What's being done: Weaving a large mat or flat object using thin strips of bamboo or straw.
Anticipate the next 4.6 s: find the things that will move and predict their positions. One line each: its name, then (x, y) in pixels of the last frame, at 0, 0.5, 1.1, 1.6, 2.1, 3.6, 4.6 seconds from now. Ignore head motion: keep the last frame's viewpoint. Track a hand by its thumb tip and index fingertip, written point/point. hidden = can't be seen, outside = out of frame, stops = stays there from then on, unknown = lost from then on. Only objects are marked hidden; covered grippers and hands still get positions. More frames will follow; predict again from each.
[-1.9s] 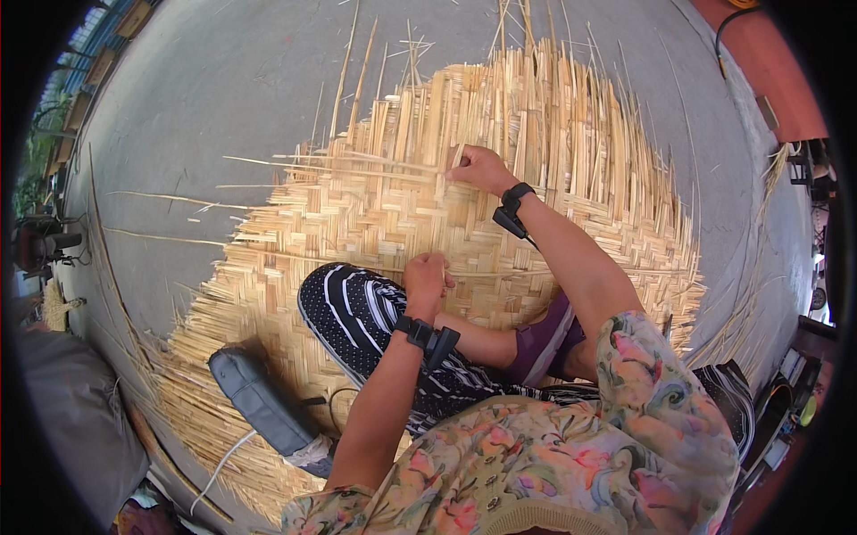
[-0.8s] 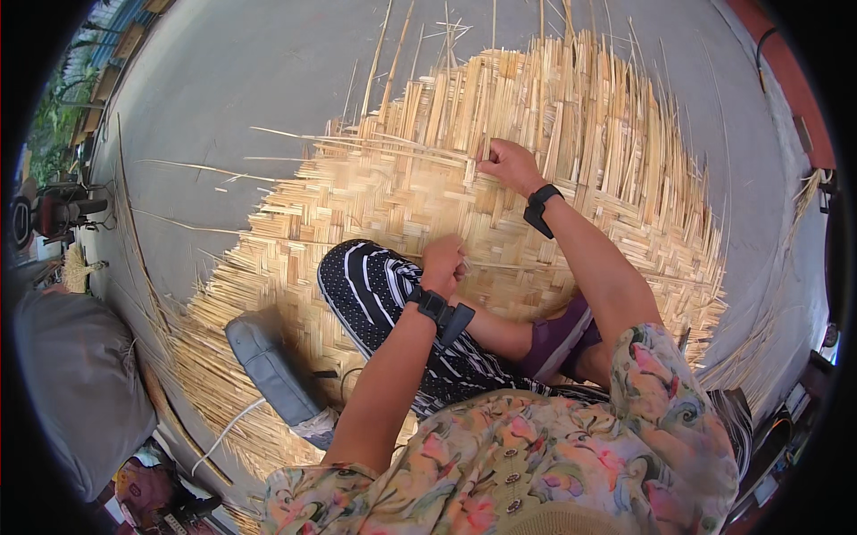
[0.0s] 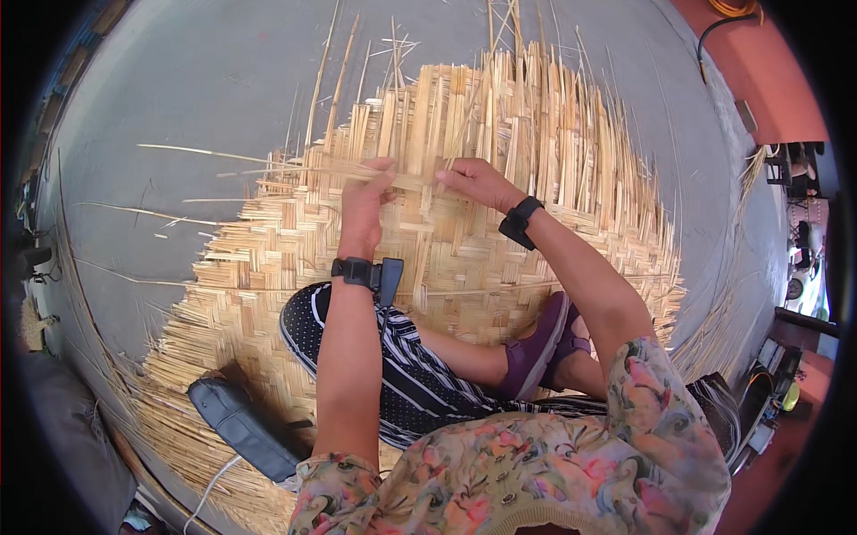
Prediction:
bunch of thin bamboo weaving strips: (321, 169) (315, 187) (281, 198) (287, 227) (442, 91) (246, 201) (255, 157)
left hand: (392, 172)/(389, 164) (403, 177)/(399, 173) (411, 196)/(412, 185) (374, 163)/(373, 156) (399, 175)/(397, 154) (322, 156)/(330, 146) (309, 165)/(302, 169)
right hand: (437, 176)/(458, 188) (471, 74)/(477, 68) (415, 195)/(401, 173) (415, 204)/(409, 198) (417, 183)/(422, 178) (356, 194)/(356, 186) (347, 169)/(349, 166)

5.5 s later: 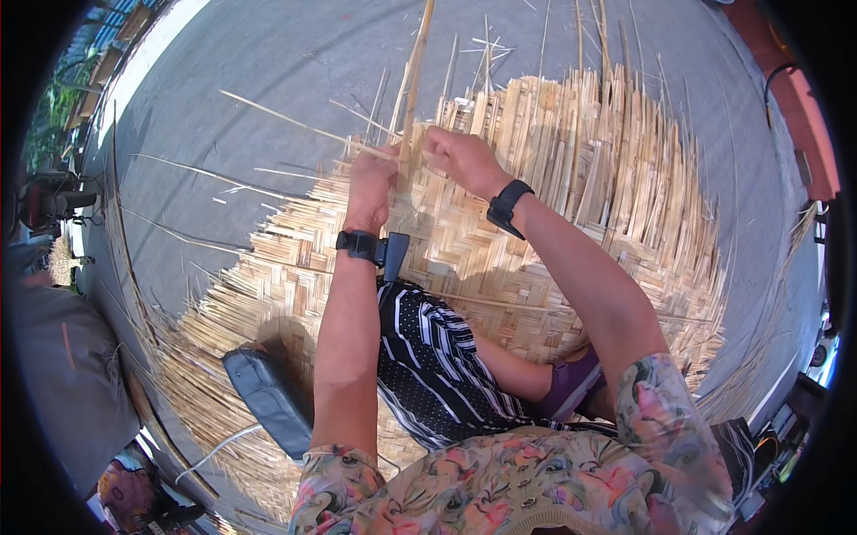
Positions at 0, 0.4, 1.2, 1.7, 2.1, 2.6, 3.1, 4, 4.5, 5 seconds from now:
bunch of thin bamboo weaving strips: (328, 135) (335, 128) (336, 135) (323, 140) (313, 166) (309, 166) (342, 174) stops
left hand: (397, 160)/(391, 148) (402, 153)/(398, 141) (401, 152)/(402, 146) (389, 173)/(379, 175) (387, 171)/(383, 162) (383, 175)/(383, 165) (438, 207)/(426, 170) (455, 215)/(456, 177) (524, 250)/(527, 206) (508, 250)/(516, 203)
right hand: (433, 161)/(439, 154) (429, 162)/(436, 153) (440, 159)/(444, 146) (480, 224)/(487, 190) (483, 153)/(493, 145) (456, 143)/(451, 138) (470, 158)/(468, 146) (499, 163)/(514, 150) (719, 243)/(713, 236) unknown

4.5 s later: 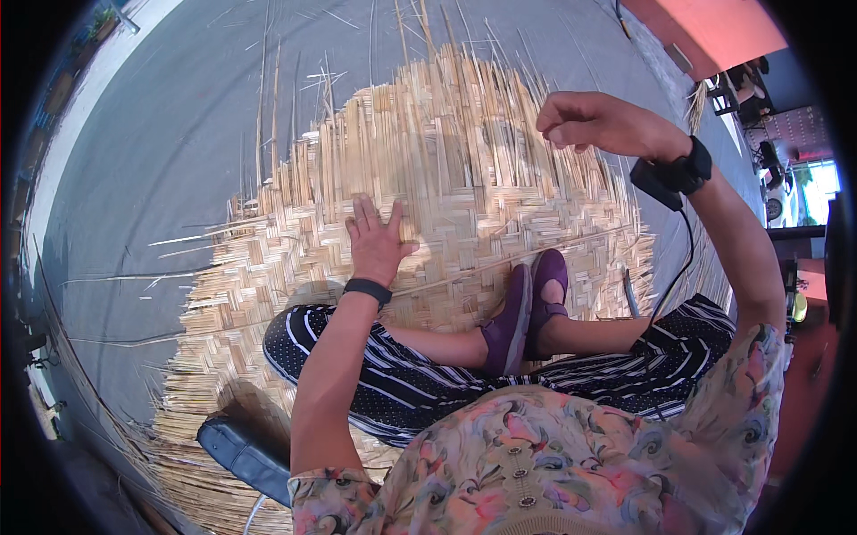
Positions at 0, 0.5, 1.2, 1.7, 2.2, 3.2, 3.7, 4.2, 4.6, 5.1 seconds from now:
dark-bladed knife: (631, 294) (631, 294) hidden hidden (642, 67) (275, 249) (271, 226) (393, 313) stops
short thin bamboo strip: (242, 166) (242, 166) (242, 166) (242, 166) (227, 168) (243, 156) (189, 143) (341, 236) (349, 166) (332, 196)
left hand: (409, 238)/(394, 199) (396, 245)/(386, 202) (153, 242)/(157, 231) (233, 182)/(232, 183) (243, 189)/(243, 188) (245, 179)/(252, 182) (203, 183)/(212, 176) (340, 223)/(341, 219) (308, 233)/(312, 235) (325, 253)/(325, 249)

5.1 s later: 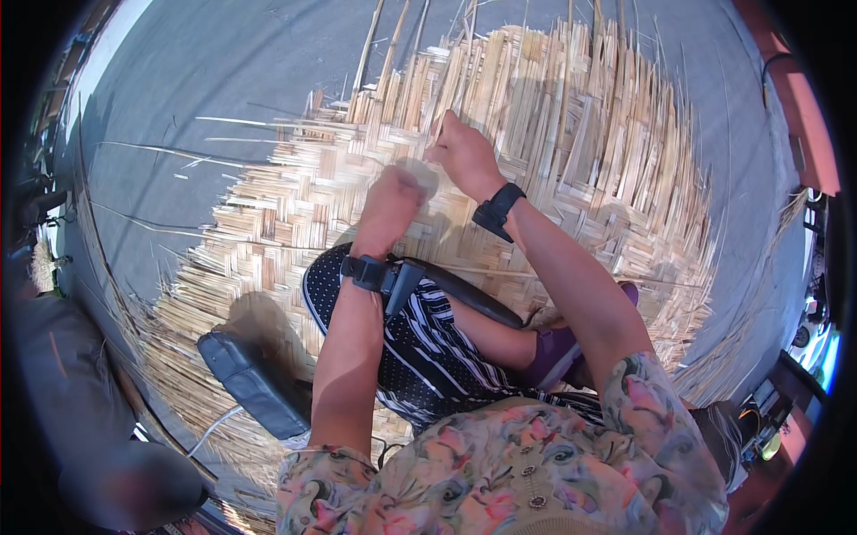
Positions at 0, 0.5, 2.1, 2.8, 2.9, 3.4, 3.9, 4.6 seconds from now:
dark-bladed knife: (466, 293) (466, 293) (376, 133) (404, 109) (407, 113) (462, 297) (494, 279) (503, 276)
bunch of long bamboo strips: (382, 43) (382, 43) outside (417, 3) outside (581, 305) (595, 209) (595, 209)
left hand: (409, 189)/(409, 183) (326, 97)/(323, 92) (372, 31)/(370, 35) (417, 37)/(412, 47) (429, 35)/(413, 40) (514, 266)/(486, 244) (426, 135)/(410, 127) (428, 140)/(417, 129)
right hand: (434, 151)/(447, 137) (437, 183)/(453, 153) (409, 161)/(394, 134) (422, 128)/(409, 109) (420, 135)/(408, 113) (491, 350)/(485, 311) (526, 358)/(518, 343) (473, 126)/(491, 115)

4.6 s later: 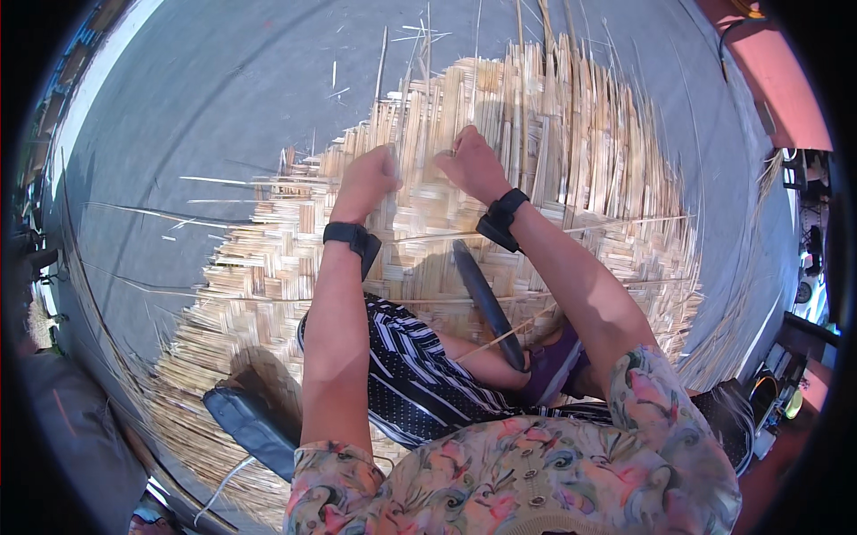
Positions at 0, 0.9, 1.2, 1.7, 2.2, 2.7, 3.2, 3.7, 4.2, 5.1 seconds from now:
dark-bladed knife: (486, 302) (486, 302) (486, 302) (486, 302) (486, 302) (486, 302) (486, 302) (486, 302) (477, 287) (401, 160)
bunch of long bamboo strips: (556, 227) (556, 227) (556, 227) (556, 227) (556, 227) (538, 240) (590, 278) (536, 271) (523, 260) (523, 260)
short narrow bamboo strip: (382, 63) (382, 63) (382, 63) (382, 63) (382, 63) (382, 63) (382, 63) (382, 63) (382, 63) (384, 43)
left hand: (399, 184)/(387, 174) (396, 184)/(387, 170) (395, 181)/(388, 170) (442, 208)/(430, 192) (441, 207)/(428, 191) (485, 247)/(474, 238) (460, 296)/(459, 295) (551, 371)/(540, 373) (397, 191)/(403, 187) (382, 72)/(384, 79)
right hand: (440, 164)/(455, 150) (459, 170)/(469, 162) (456, 181)/(468, 168) (483, 159)/(499, 156) (496, 191)/(503, 172) (548, 219)/(535, 210) (555, 297)/(550, 292) (539, 288)/(540, 277) (496, 339)/(495, 292) (438, 198)/(429, 170)

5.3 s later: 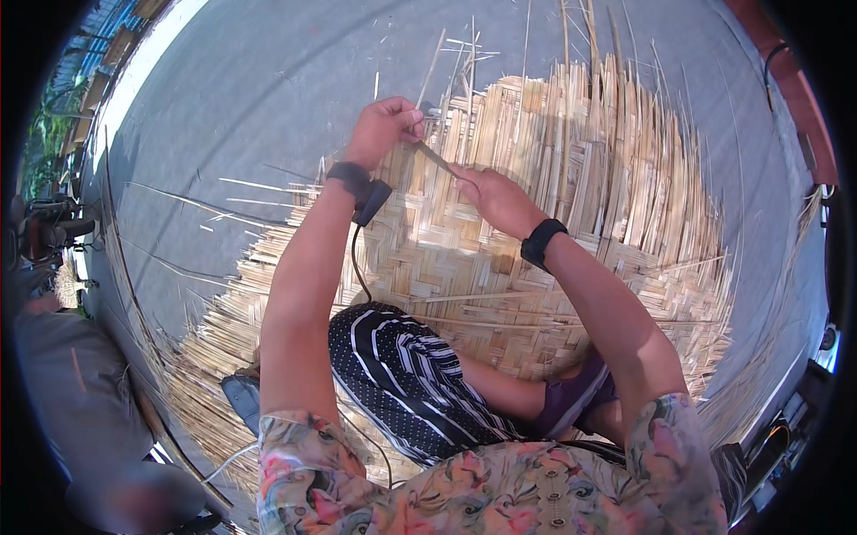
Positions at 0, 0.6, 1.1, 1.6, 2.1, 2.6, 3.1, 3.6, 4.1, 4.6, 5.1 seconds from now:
dark-bladed knife: (439, 162) (477, 313) (493, 342) stops
bunch of long bamboo strips: (538, 290) (538, 290) (538, 290) (538, 290) (538, 290) (538, 290) (538, 290) (600, 293) (559, 287) (518, 287) (495, 308)
short narrow bamboo strip: (428, 76) (393, 303) (487, 185) (473, 163) (461, 178) hidden hidden hidden hidden hidden hidden
left hand: (427, 106)/(431, 112) (440, 328)/(429, 320) (388, 221)/(387, 219) (393, 219)/(394, 215) (398, 218)/(397, 213) (425, 218)/(423, 215) (523, 278)/(525, 269) (519, 295)/(537, 284) (520, 285)/(520, 265) (521, 290)/(511, 276) (510, 310)/(509, 295)
right hand: (461, 185)/(456, 166) (496, 320)/(490, 297) (456, 208)/(456, 203) (453, 203)/(470, 193) (448, 193)/(461, 175) (482, 193)/(500, 169) (706, 352)/(712, 331) (562, 311)/(558, 306) (598, 302)/(596, 295) (582, 302)/(581, 292) (580, 321)/(582, 316)

